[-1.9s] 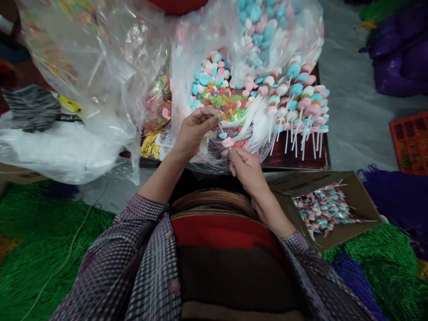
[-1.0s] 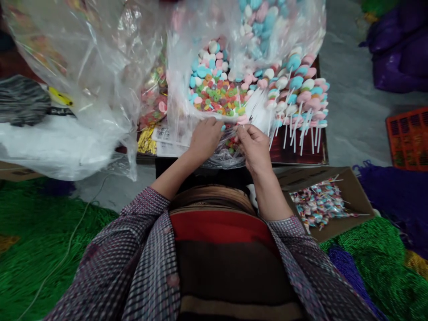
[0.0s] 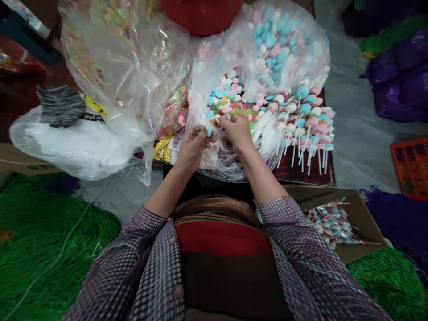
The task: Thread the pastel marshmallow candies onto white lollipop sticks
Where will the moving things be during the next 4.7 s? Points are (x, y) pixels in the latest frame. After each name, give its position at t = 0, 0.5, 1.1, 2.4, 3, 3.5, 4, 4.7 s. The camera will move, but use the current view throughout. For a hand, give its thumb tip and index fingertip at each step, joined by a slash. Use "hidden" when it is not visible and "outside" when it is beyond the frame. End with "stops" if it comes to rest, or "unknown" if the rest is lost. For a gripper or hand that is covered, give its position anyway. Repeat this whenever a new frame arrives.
white lollipop stick with pink marshmallow: (226, 111) (239, 124) (242, 129) (236, 159) (237, 159) (238, 156) (252, 152) (249, 153)
blue and white marshmallow: (209, 130) (224, 134) (227, 134) (223, 134) (227, 139) (233, 148) (251, 143) (246, 142)
green gummy ring: (245, 121) (240, 117) (242, 122) (233, 153) (234, 153) (243, 151) (252, 148) (248, 148)
left hand: (209, 125)/(205, 130) (224, 126)/(219, 131) (231, 137)/(227, 132) (222, 134)/(223, 131) (228, 140)/(227, 136) (229, 151)/(238, 146) (220, 120)/(219, 118) (217, 112)/(215, 111)
right hand: (218, 115)/(219, 123) (225, 127)/(231, 140) (227, 133)/(226, 138) (237, 167)/(238, 180) (238, 166)/(233, 177) (235, 157)/(231, 168) (251, 153)/(242, 160) (247, 154)/(238, 162)

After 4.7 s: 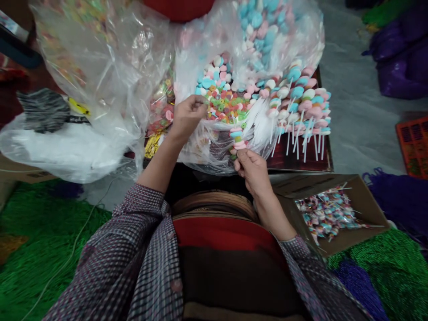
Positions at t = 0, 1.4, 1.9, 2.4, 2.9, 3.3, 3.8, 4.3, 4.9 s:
white lollipop stick with pink marshmallow: (239, 144) (228, 146) (229, 146) (229, 148) (228, 148) (232, 147) (230, 146) (235, 143) (238, 143)
blue and white marshmallow: (236, 133) (222, 135) (223, 136) (222, 137) (222, 138) (227, 137) (224, 138) (232, 134) (237, 134)
green gummy ring: (238, 139) (225, 140) (226, 142) (225, 142) (225, 143) (230, 143) (228, 143) (233, 140) (238, 139)
green and orange gummy rings: (206, 103) (210, 119) (212, 119) (212, 120) (215, 122) (220, 128) (222, 129) (231, 128) (236, 127)
left hand: (205, 105)/(203, 104) (210, 118)/(209, 120) (215, 118)/(212, 120) (210, 115)/(204, 117) (214, 124)/(210, 121) (216, 121)/(218, 122) (226, 122)/(228, 124) (217, 106)/(221, 105) (201, 99)/(203, 95)
right hand: (237, 146)/(230, 154) (226, 151)/(221, 158) (227, 151)/(222, 158) (227, 153)/(222, 161) (227, 153)/(222, 161) (232, 151)/(225, 159) (232, 150)/(231, 158) (236, 146)/(233, 154) (239, 147)/(239, 153)

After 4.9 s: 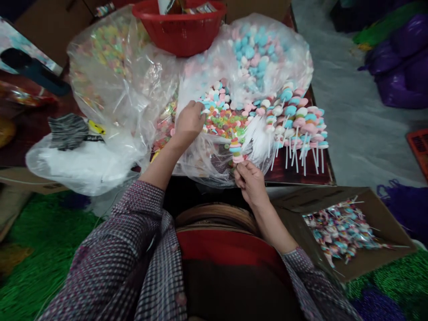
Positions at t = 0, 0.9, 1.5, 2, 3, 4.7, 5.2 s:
white lollipop stick with pink marshmallow: (237, 158) (240, 138) (236, 144) (236, 144) (235, 170) (270, 120) hidden
blue and white marshmallow: (235, 149) (238, 128) (234, 133) (234, 133) (230, 162) hidden hidden
green gummy ring: (237, 154) (239, 133) (236, 139) (235, 138) (233, 167) hidden hidden
green and orange gummy rings: (235, 143) (237, 121) (234, 127) (234, 127) (227, 157) hidden hidden
blue and white marshmallow: (203, 110) (228, 149) (227, 149) (225, 147) (221, 146) (258, 108) hidden
left hand: (204, 117)/(205, 114) (229, 151)/(225, 145) (226, 146)/(227, 152) (229, 148)/(228, 147) (223, 148)/(220, 143) (208, 142)/(206, 128) (215, 149)/(217, 144)
right hand: (237, 162)/(238, 167) (231, 142)/(233, 145) (227, 149)/(228, 148) (227, 147)/(226, 149) (233, 175)/(230, 186) (268, 132)/(261, 127) unknown

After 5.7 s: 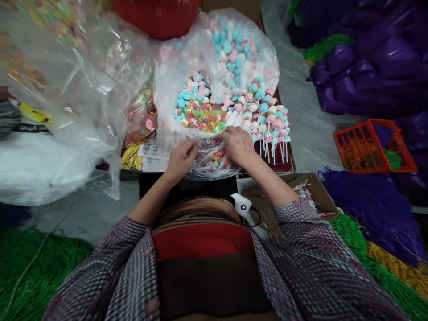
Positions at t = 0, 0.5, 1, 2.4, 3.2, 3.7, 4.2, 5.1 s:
white lollipop stick: hidden hidden (225, 135) (227, 134) (219, 139) (220, 140) (215, 139) (220, 148)
left hand: (198, 146)/(202, 141) (198, 146)/(202, 142) (224, 148)/(224, 150) (216, 149)/(216, 153) (212, 142)/(218, 138) (213, 147)/(217, 139) (188, 137)/(199, 140) (175, 113)/(178, 116)
right hand: (227, 138)/(221, 138) (226, 140)/(218, 139) (223, 132)/(220, 130) (244, 115)/(236, 111) (241, 129)/(234, 123) (237, 131)/(233, 127) (239, 131)/(233, 122) (218, 149)/(213, 156)

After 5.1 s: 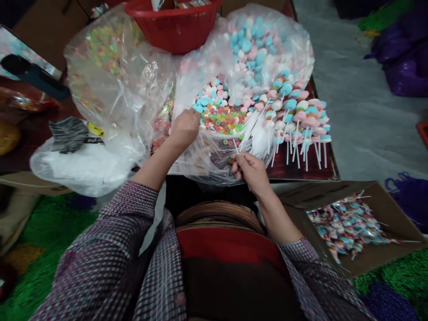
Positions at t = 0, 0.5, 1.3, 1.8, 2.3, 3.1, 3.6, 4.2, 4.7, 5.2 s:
white lollipop stick: (237, 152) (236, 151) (238, 150) (243, 140) (249, 136) (240, 142) (233, 154) (232, 162) (235, 169) (246, 176)
white marshmallow: hidden hidden hidden (226, 137) (234, 137) (224, 139) (222, 139) (226, 149) (225, 150) (245, 170)
left hand: (195, 119)/(198, 121) (199, 120)/(200, 118) (203, 122)/(206, 118) (223, 138)/(223, 135) (223, 135)/(221, 140) (225, 138)/(226, 141) (223, 139)/(223, 138) (227, 153)/(227, 147) (225, 155)/(230, 149) (239, 173)/(250, 166)
right hand: (235, 153)/(231, 160) (234, 154)/(231, 161) (235, 153)/(232, 158) (231, 140)/(229, 142) (234, 132)/(235, 139) (228, 139)/(225, 142) (227, 161)/(221, 164) (225, 163)/(237, 179) (231, 174)/(230, 181) (240, 173)/(243, 187)

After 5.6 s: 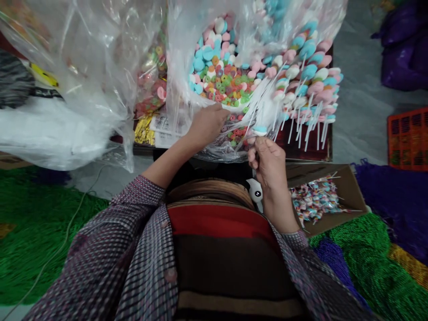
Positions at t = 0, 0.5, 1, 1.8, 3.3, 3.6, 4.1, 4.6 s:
white lollipop stick: (259, 136) (249, 143) (254, 142) (242, 143) (251, 123) (250, 125) (256, 123) (251, 114)
white marshmallow: (259, 131) (248, 137) (254, 136) (240, 140) (250, 119) (250, 122) (256, 119) (252, 108)
red and green gummy rings: hidden hidden (232, 113) (232, 117) (251, 108) (251, 112) (257, 108) (252, 96)
blue marshmallow: hidden hidden hidden hidden (237, 127) (237, 129) (242, 126) (238, 111)
left hand: (223, 117)/(227, 119) (225, 118)/(226, 117) (229, 118)/(230, 120) (236, 119)/(231, 115) (220, 106)/(227, 108) (183, 79)/(188, 83) (198, 84)/(199, 84) (228, 110)/(226, 111)
right hand: (257, 133)/(248, 143) (248, 138)/(239, 148) (251, 138)/(240, 146) (238, 141)/(229, 152) (237, 125)/(237, 131) (239, 128)/(238, 129) (243, 123)/(242, 127) (235, 111)/(240, 117)

